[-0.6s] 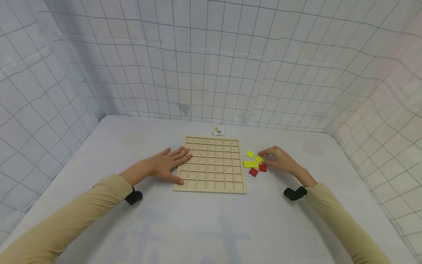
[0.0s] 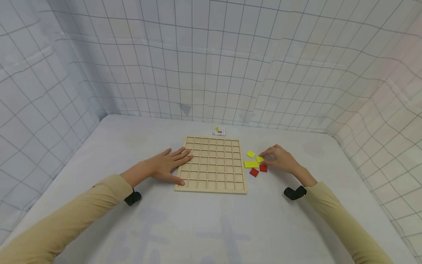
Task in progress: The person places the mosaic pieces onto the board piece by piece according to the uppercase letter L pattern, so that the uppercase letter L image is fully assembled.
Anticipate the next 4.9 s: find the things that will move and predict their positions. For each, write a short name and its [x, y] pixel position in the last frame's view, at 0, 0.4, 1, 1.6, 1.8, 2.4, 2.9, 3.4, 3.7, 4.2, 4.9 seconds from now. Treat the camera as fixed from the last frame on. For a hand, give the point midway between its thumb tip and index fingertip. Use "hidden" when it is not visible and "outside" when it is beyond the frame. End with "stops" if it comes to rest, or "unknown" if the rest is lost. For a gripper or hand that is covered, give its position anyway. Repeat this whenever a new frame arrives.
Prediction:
yellow square tile: [260, 159] [260, 159] [261, 157] [255, 152] [250, 150] [230, 145] [214, 144] [207, 145] stops
right hand: [254, 160] [255, 161] [255, 158] [249, 154] [243, 152] [224, 146] [208, 145] [201, 146] stops

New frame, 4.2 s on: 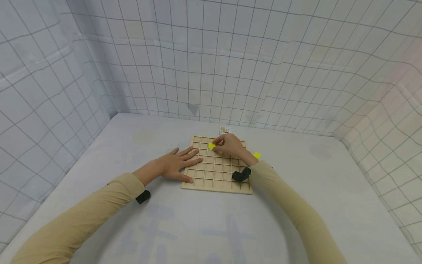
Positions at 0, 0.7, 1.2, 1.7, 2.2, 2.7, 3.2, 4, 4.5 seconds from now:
yellow square tile: [257, 155] [257, 155] [257, 155] [257, 155] [257, 155] [257, 155] [257, 155] [257, 154] [247, 150]
right hand: [206, 146] [205, 146] [205, 145] [220, 136] [246, 138] [253, 150] [251, 156] [251, 156] [241, 150]

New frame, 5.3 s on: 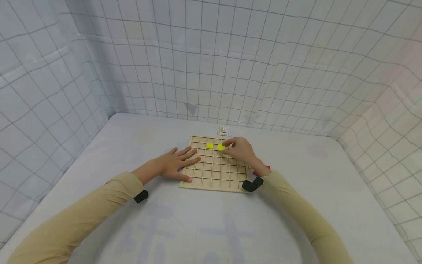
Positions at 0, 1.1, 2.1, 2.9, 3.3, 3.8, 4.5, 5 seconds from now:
yellow square tile: [221, 147] [209, 151] stops
right hand: [215, 148] [203, 151] [213, 147] [239, 150] [252, 158] [252, 164] [254, 165] [252, 161]

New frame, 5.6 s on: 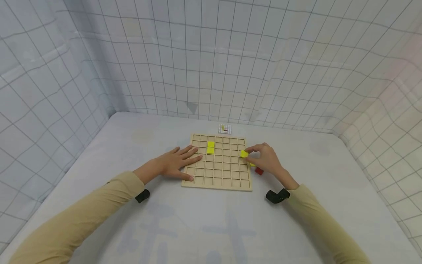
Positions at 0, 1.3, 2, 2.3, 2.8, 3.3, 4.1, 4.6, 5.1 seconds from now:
yellow square tile: [244, 154] [211, 156] stops
yellow square tile: [253, 165] [253, 165] [253, 165] [253, 165] [253, 165] [253, 165] [253, 161] [254, 160] [251, 155]
right hand: [238, 155] [205, 157] [204, 158] [206, 157] [220, 152] [239, 153] [246, 161] [248, 161] [246, 156]

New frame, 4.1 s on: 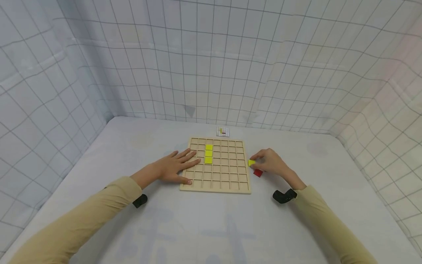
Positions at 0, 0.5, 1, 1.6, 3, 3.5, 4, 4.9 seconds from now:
yellow square tile: [251, 163] [252, 162] [249, 157] [236, 158] [208, 167] stops
right hand: [244, 164] [246, 163] [244, 159] [230, 160] [202, 167] [201, 168] [202, 167] [236, 158]

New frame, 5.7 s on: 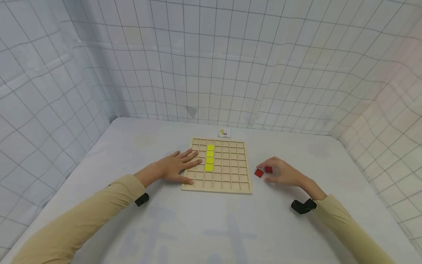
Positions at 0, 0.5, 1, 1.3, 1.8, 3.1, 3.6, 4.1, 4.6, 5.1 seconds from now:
red square tile: [258, 173] [258, 173] [261, 173] [261, 173] [258, 172] [225, 162] [219, 167] stops
right hand: [254, 174] [253, 172] [254, 174] [255, 174] [253, 173] [219, 163] [213, 168] [212, 169] [216, 167] [235, 161]

